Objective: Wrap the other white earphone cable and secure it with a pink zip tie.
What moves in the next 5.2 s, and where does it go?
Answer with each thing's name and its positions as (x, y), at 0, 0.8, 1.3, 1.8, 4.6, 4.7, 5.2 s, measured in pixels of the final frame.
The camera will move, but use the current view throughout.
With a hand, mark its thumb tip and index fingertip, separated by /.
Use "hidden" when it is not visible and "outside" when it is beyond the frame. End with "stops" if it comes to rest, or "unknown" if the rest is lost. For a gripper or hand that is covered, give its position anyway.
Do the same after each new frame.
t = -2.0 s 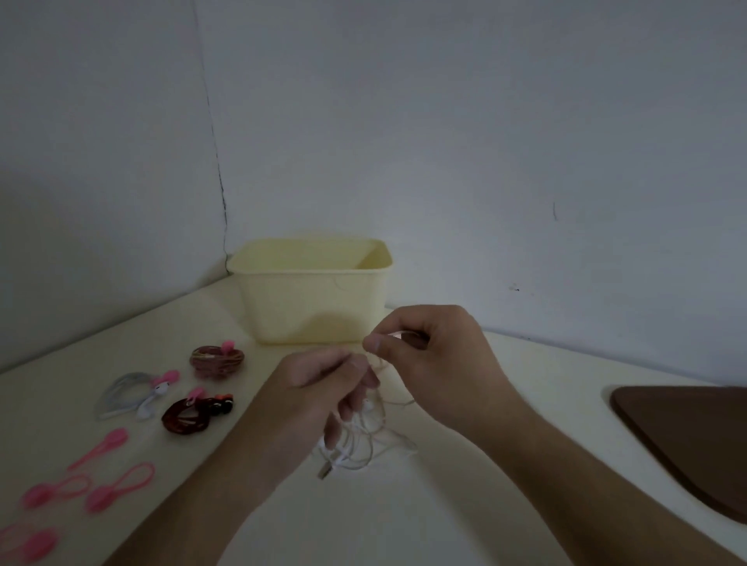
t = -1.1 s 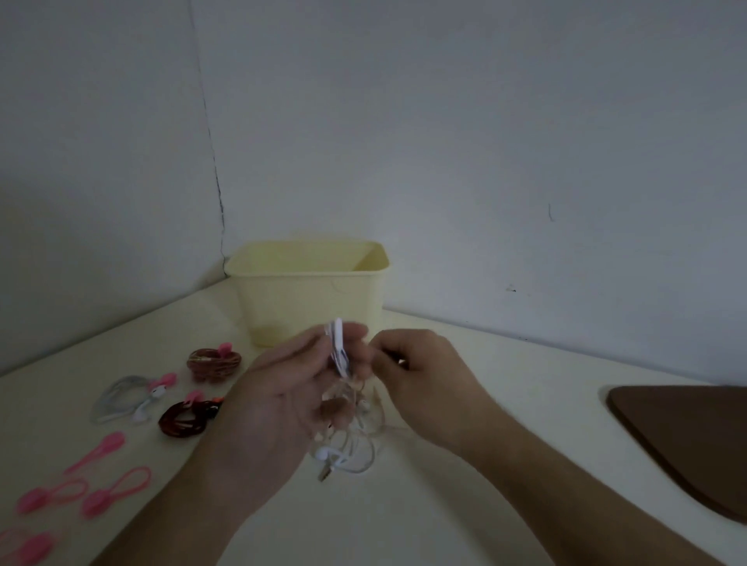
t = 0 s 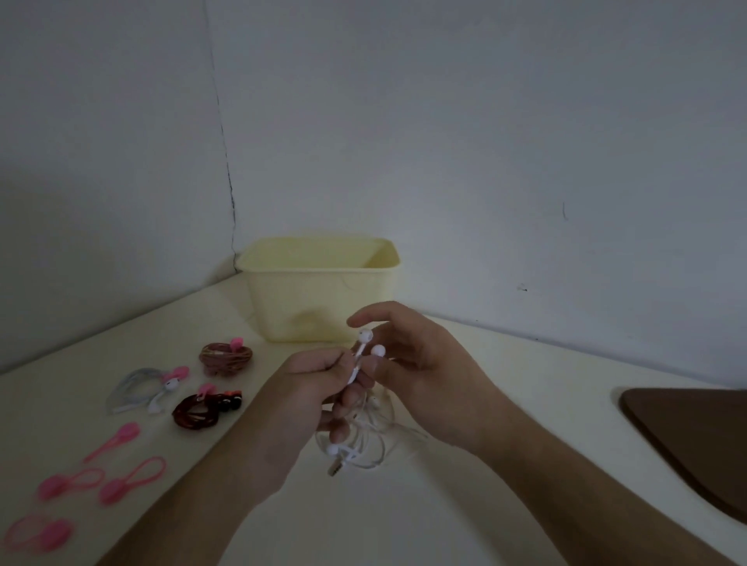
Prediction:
white earphone cable: (360, 364) (353, 386) (362, 375) (344, 391) (338, 389) (349, 376) (355, 381)
pink zip tie: (130, 482) (130, 482) (130, 482) (130, 482) (290, 345) (340, 344) (377, 375)
left hand: (352, 361)/(370, 386) (377, 380)/(369, 401) (359, 376)/(366, 391) (355, 382)/(355, 390) (343, 344)/(354, 353) (346, 350)/(353, 351) (344, 365)/(353, 358)
right hand: (367, 359)/(353, 333) (370, 374)/(359, 374) (367, 374)/(354, 371) (359, 377)/(343, 374) (284, 346)/(296, 350) (338, 345)/(348, 348) (370, 327)/(372, 333)

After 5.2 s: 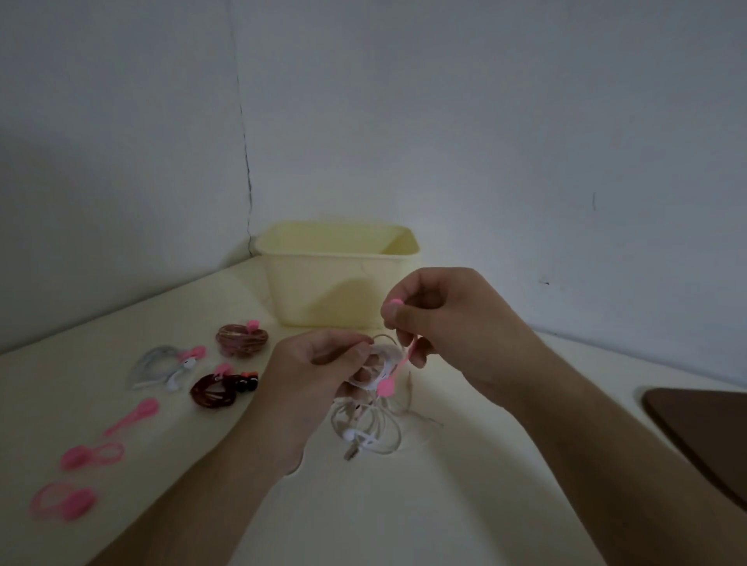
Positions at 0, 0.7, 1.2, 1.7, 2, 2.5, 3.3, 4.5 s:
white earphone cable: (373, 368) (367, 374) (376, 381) (388, 388) (385, 381) (388, 382) (383, 366) (399, 378)
pink zip tie: (398, 363) (401, 337) (394, 350) (400, 351) (401, 349) (394, 348) (383, 346) (396, 346)
left hand: (363, 351)/(372, 345) (362, 355)/(370, 353) (375, 355)/(383, 354) (384, 362)/(393, 361) (381, 359)/(388, 358) (383, 358)/(392, 357) (380, 346)/(381, 339) (392, 371)/(387, 365)
right hand: (392, 314)/(394, 320) (395, 303)/(393, 308) (388, 307)/(386, 313) (394, 310)/(392, 313) (396, 321)/(399, 324) (394, 337)/(392, 324) (401, 359)/(375, 359) (407, 324)/(406, 328)

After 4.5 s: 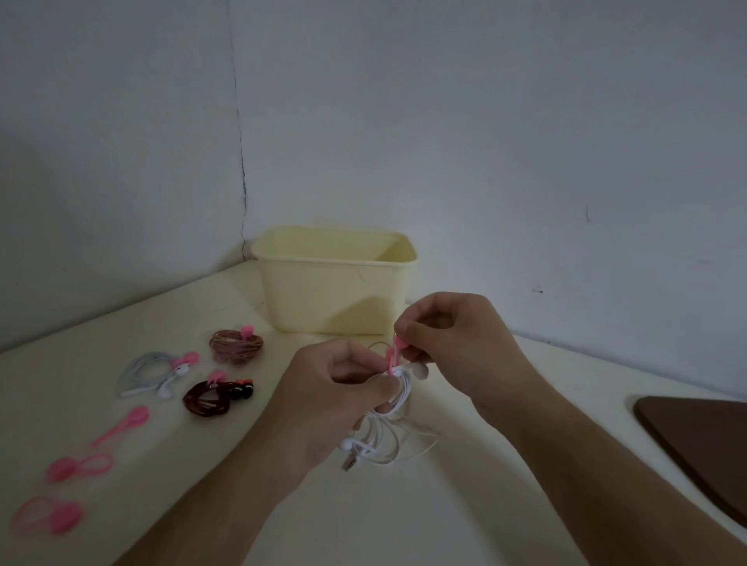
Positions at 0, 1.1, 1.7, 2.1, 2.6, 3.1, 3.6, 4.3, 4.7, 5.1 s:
white earphone cable: (398, 386) (391, 379) (399, 406) (402, 412) (389, 399) (383, 409) (357, 383) (349, 369) (348, 349) (350, 357)
pink zip tie: (394, 354) (396, 346) (403, 365) (404, 367) (397, 357) (385, 362) (342, 335) (343, 340) (349, 334) (349, 331)
left hand: (391, 379)/(386, 373) (385, 371)/(388, 363) (394, 402)/(401, 394) (399, 401)/(400, 396) (388, 374)/(388, 387) (379, 384)/(382, 393) (360, 360)/(369, 359) (354, 340)/(359, 344) (349, 335)/(358, 334) (351, 336)/(357, 331)
right hand: (406, 331)/(405, 336) (407, 361)/(387, 357) (416, 375)/(402, 362) (418, 368)/(404, 366) (422, 349)/(410, 341) (404, 350)/(390, 349) (372, 364)/(354, 366) (374, 364)/(349, 347) (356, 355)/(364, 342) (364, 350)/(354, 352)

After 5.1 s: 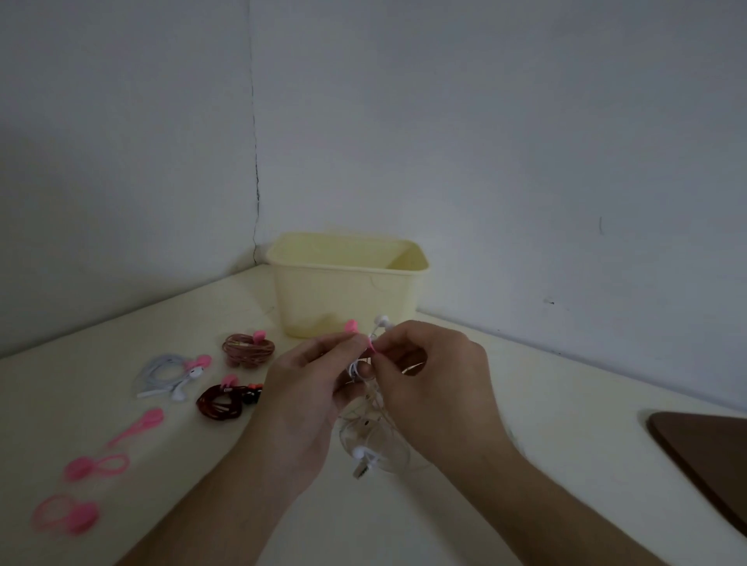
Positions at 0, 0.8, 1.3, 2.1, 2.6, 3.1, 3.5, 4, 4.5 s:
white earphone cable: (363, 364) (375, 362) (369, 369) (377, 378) (378, 372) (393, 372) (399, 379) (399, 377) (396, 392)
pink zip tie: (363, 338) (373, 342) (369, 347) (370, 354) (375, 353) (384, 345) (385, 356) (386, 356) (385, 364)
left hand: (365, 343)/(371, 339) (372, 347)/(385, 349) (375, 346)/(392, 355) (371, 342)/(385, 370) (376, 349)/(386, 353) (386, 345)/(384, 356) (387, 350)/(387, 368) (386, 342)/(386, 372) (377, 364)/(372, 380)
right hand: (378, 358)/(368, 360) (380, 364)/(376, 365) (383, 366)/(398, 373) (379, 377)/(376, 388) (396, 367)/(398, 369) (385, 357)/(379, 361) (385, 364)/(388, 357) (393, 358)/(388, 355) (393, 360)/(382, 362)

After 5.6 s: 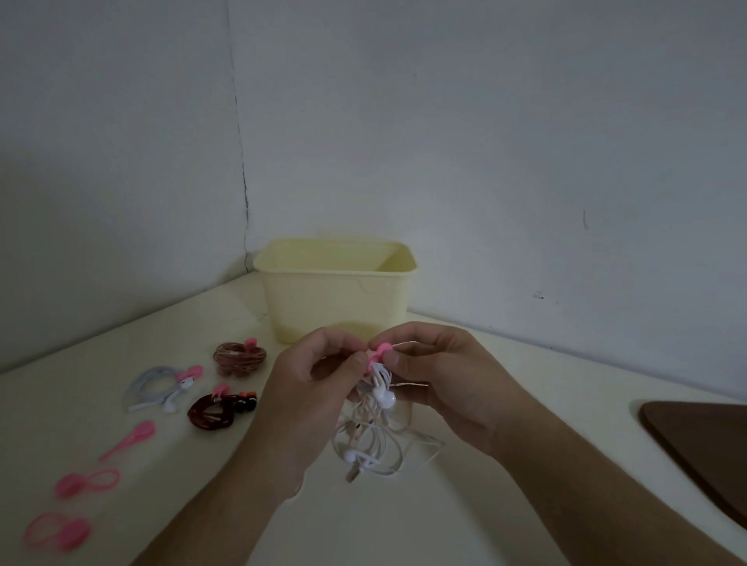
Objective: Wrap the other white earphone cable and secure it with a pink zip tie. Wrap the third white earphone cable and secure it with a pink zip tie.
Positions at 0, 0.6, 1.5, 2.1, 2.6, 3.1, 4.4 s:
white earphone cable: (378, 386) (382, 376) (381, 368) (355, 368) (313, 356) hidden (304, 361)
pink zip tie: (376, 355) (377, 358) (389, 343) (365, 348) (311, 359) hidden (289, 364)
white earphone cable: hidden hidden hidden hidden (296, 457) (304, 473) (350, 402)
tangled bunch of earphone cables: (373, 439) (373, 439) (373, 439) (373, 439) (373, 439) (371, 425) (519, 393)
left hand: (360, 358)/(366, 356) (363, 354)/(376, 362) (368, 353)/(374, 342) (383, 363)/(386, 349) (291, 358)/(296, 329) (332, 385)/(356, 370) (344, 398)/(364, 392)
right hand: (386, 361)/(374, 356) (392, 354)/(377, 357) (396, 353)/(393, 342) (378, 349)/(378, 343) (426, 362)/(416, 352) (397, 376)/(392, 385) (363, 391)/(362, 400)

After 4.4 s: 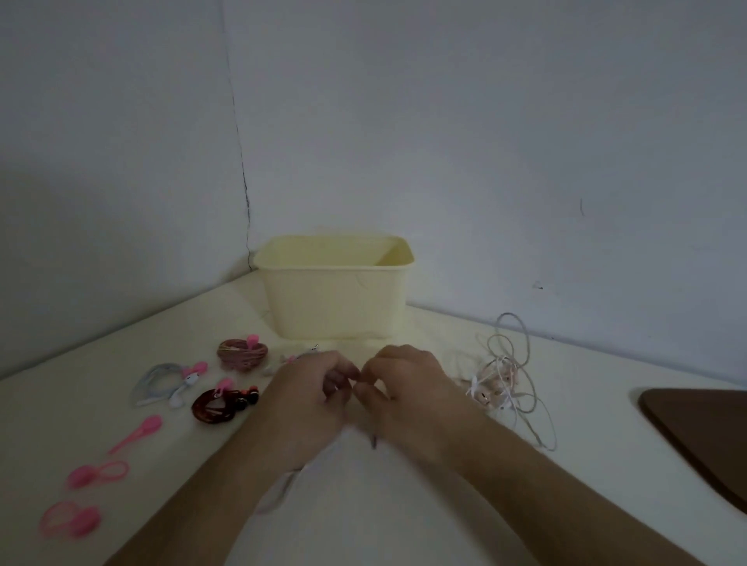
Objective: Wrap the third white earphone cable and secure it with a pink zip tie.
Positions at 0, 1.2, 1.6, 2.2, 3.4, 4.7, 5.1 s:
white earphone cable: (350, 394) (352, 390) (387, 409) (356, 358) (362, 386) (355, 361) (369, 388)
left hand: (343, 390)/(362, 383) (353, 339)/(362, 338) (340, 333)/(358, 330) (354, 359)/(376, 352) (371, 375)/(392, 384) (348, 362)/(375, 361) (360, 370)/(380, 385)
right hand: (360, 383)/(360, 391) (357, 352)/(340, 360) (369, 362)/(364, 388) (382, 343)/(383, 366) (378, 347)/(388, 366) (359, 370)/(365, 391) (379, 342)/(392, 355)

